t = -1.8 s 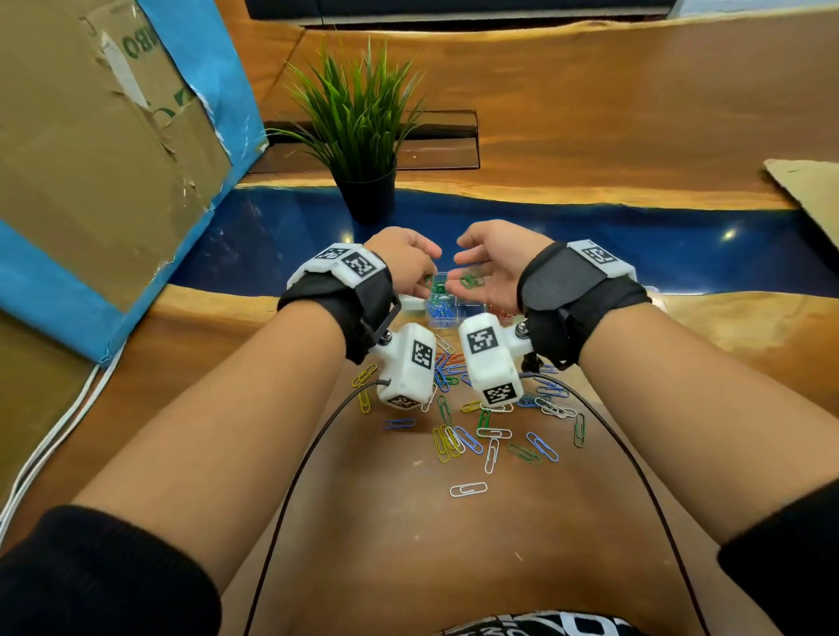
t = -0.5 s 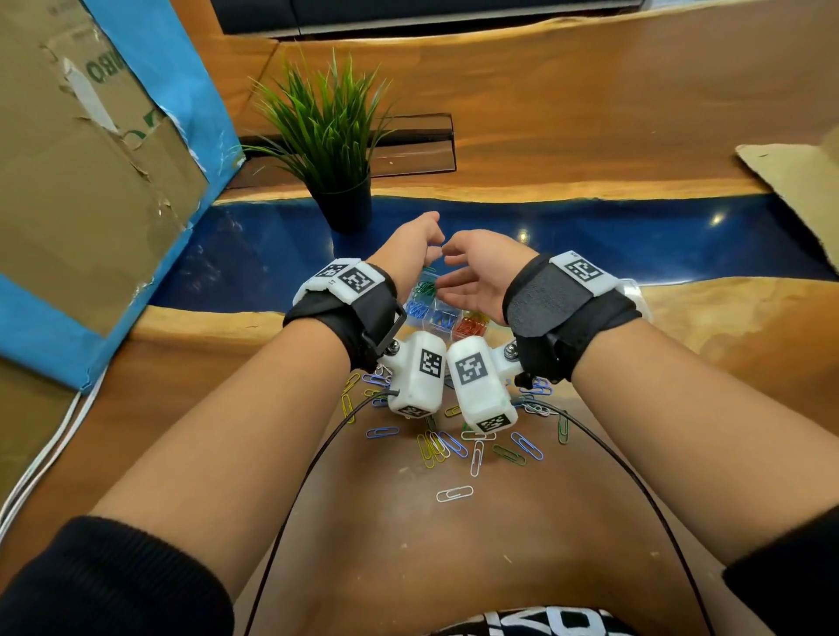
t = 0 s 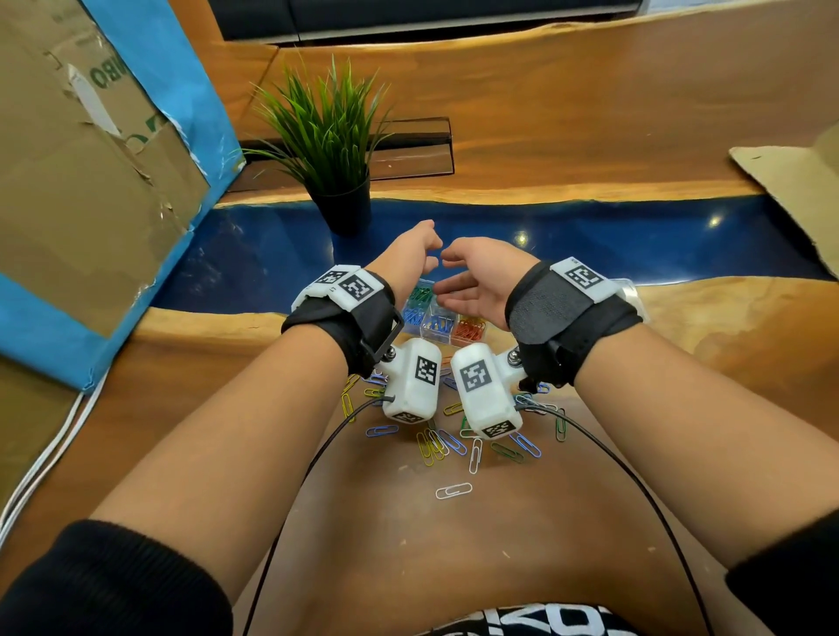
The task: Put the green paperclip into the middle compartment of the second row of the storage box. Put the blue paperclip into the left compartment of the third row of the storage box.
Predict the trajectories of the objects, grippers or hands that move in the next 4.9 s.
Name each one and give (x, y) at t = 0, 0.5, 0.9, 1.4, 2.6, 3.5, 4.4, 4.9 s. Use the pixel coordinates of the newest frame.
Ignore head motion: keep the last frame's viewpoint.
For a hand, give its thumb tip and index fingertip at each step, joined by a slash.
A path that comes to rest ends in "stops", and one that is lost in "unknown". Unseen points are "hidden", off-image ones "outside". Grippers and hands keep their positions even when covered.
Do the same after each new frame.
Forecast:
left hand: (437, 241)/(434, 237) (413, 258)/(415, 263) (397, 294)/(413, 304) (397, 312)/(404, 322) (424, 378)/(432, 380) (445, 368)/(453, 364) (468, 363)/(466, 353) (426, 313)/(445, 305)
right hand: (441, 254)/(441, 263) (452, 283)/(440, 298) (471, 303)/(470, 321) (473, 322)/(463, 331) (456, 393)/(463, 389) (491, 383)/(491, 384) (557, 327)/(559, 322) (532, 364)/(533, 360)

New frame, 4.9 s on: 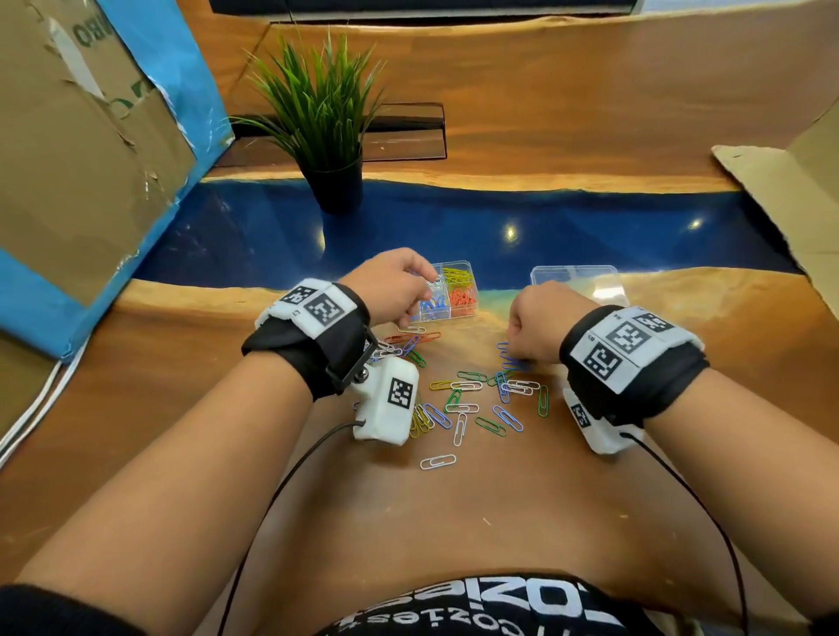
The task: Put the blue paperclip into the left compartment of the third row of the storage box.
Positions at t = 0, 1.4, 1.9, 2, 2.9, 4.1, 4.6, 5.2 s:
left hand: (416, 290)/(435, 282) (402, 292)/(433, 265) (403, 293)/(430, 275) (400, 296)/(432, 284) (370, 328)/(374, 337) (379, 369)/(379, 369) (362, 395)/(365, 399) (392, 378)/(381, 367)
right hand: (517, 344)/(519, 340) (440, 248)/(433, 265) (440, 247)/(437, 264) (440, 253)/(438, 268) (510, 345)/(494, 352) (512, 360)/(514, 357) (505, 353)/(520, 359) (508, 418)/(521, 419)

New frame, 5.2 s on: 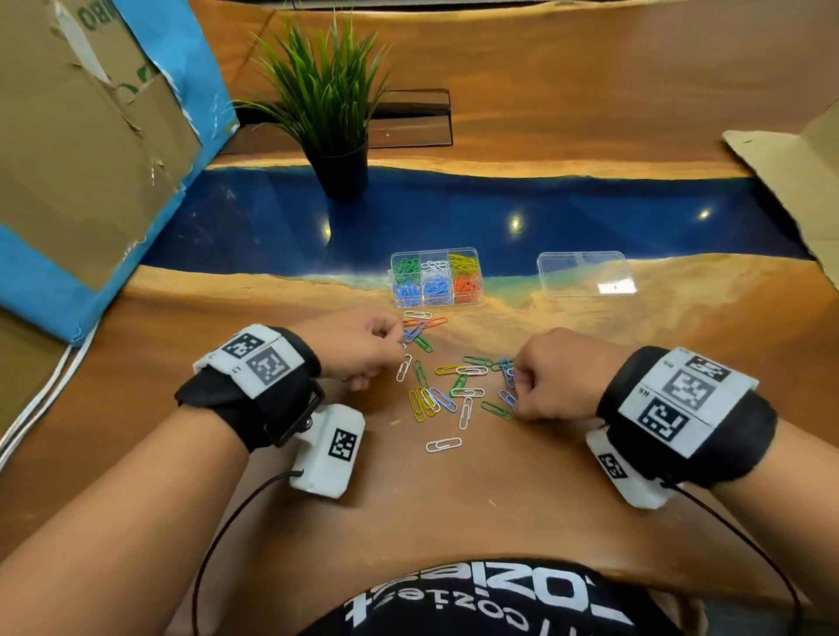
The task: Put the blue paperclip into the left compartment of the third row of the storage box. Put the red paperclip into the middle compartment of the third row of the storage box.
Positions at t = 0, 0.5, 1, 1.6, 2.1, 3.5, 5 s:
blue paperclip: (507, 399) (503, 398) (505, 400) (493, 343) (481, 292) hidden hidden
left hand: (398, 362)/(387, 350) (392, 294)/(402, 292) (415, 254)/(419, 266) (411, 251)/(420, 258) (414, 265)/(403, 253) (394, 270)/(420, 271) (415, 317)/(405, 311)
right hand: (514, 402)/(527, 403) (508, 393)/(515, 383) (507, 403)/(520, 398) (511, 329)/(509, 310) (495, 328)/(489, 302) (435, 254)/(435, 260) (444, 336)/(447, 327)

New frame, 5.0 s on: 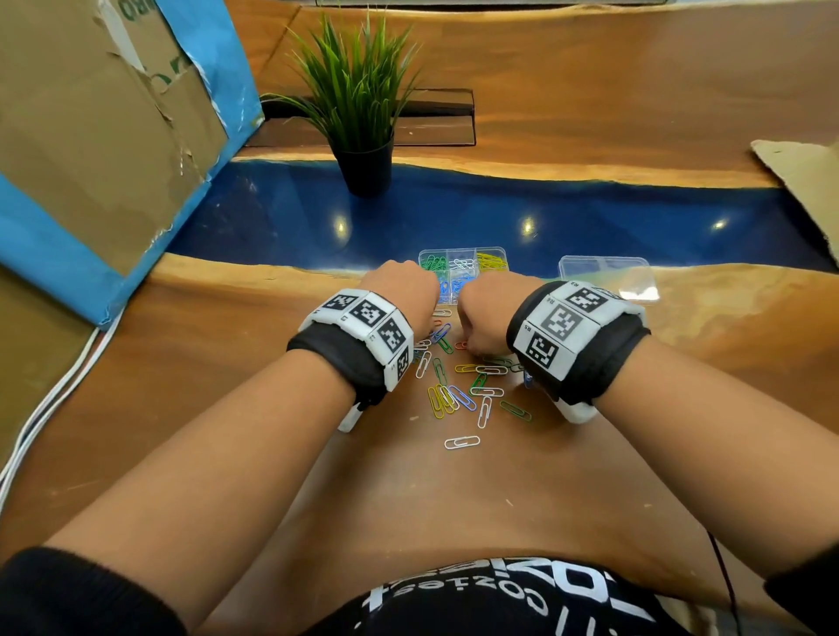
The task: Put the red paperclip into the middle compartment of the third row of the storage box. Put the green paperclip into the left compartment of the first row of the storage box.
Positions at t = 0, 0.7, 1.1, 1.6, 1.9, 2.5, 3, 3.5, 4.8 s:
red paperclip: hidden (530, 284) (516, 297) hidden hidden hidden hidden hidden hidden
left hand: (436, 315)/(425, 309) (430, 330)/(432, 320) (390, 296)/(410, 298) (370, 297)/(403, 280) (465, 253)/(495, 236) (464, 256)/(480, 251) (456, 331)/(459, 333) (444, 343)/(443, 349) (484, 369)/(466, 367)
right hand: (464, 335)/(467, 326) (534, 293)/(512, 273) (509, 284)/(494, 279) (497, 281)/(473, 271) (512, 260)/(505, 250) (526, 284)/(505, 283) (501, 313)/(485, 318) (501, 357)/(508, 362) (518, 355)/(529, 354)

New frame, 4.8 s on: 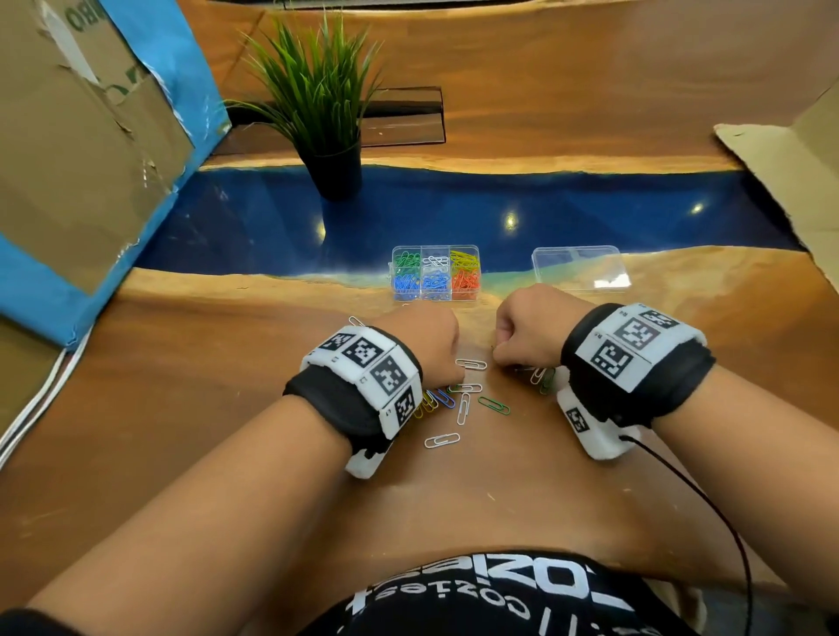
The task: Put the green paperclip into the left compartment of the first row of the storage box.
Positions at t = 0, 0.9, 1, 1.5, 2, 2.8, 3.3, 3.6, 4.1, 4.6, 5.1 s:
green paperclip: (493, 404) (484, 401) (484, 401) hidden hidden (464, 252) hidden hidden hidden hidden hidden
green paperclip: hidden (454, 364) (453, 363) (425, 320) (402, 289) (399, 243) hidden hidden hidden hidden hidden
left hand: (461, 365)/(443, 365) (446, 360)/(445, 363) (448, 362)/(446, 360) (443, 315)/(435, 307) (407, 272)/(423, 261) (398, 222)/(414, 225) unknown
right hand: (493, 349)/(505, 348) (487, 392)/(499, 389) (485, 394)/(495, 392) (496, 354)/(503, 367) (480, 340)/(497, 340) (457, 244)/(434, 243) unknown

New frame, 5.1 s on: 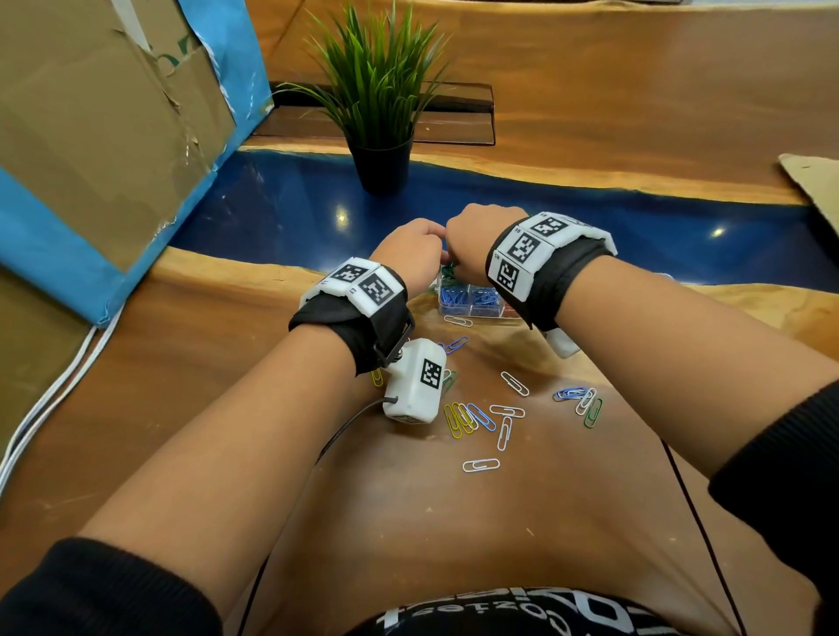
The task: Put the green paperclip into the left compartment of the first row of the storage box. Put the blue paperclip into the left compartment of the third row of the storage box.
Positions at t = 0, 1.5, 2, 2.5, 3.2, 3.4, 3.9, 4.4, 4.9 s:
yellow paperclip: hidden hidden hidden (456, 259) (524, 272) hidden hidden hidden hidden
blue paperclips: (569, 393) (569, 393) (569, 393) (569, 393) (569, 393) (569, 393) (569, 393) (560, 389) (460, 348)
left hand: (431, 251)/(455, 239) (436, 264)/(456, 242) (434, 262)/(458, 245) (429, 264)/(456, 242) (445, 281)/(459, 268) (441, 278)/(463, 265) (453, 269)/(477, 252) (412, 311)/(412, 312) (445, 346)/(441, 342)
right hand: (459, 260)/(465, 253) (454, 271)/(454, 277) (451, 275)/(455, 270) (465, 251)/(454, 254) (531, 271)/(527, 271) (516, 275)/(518, 275) (558, 302)/(554, 308) (560, 388)/(552, 384) (497, 337)/(474, 345)

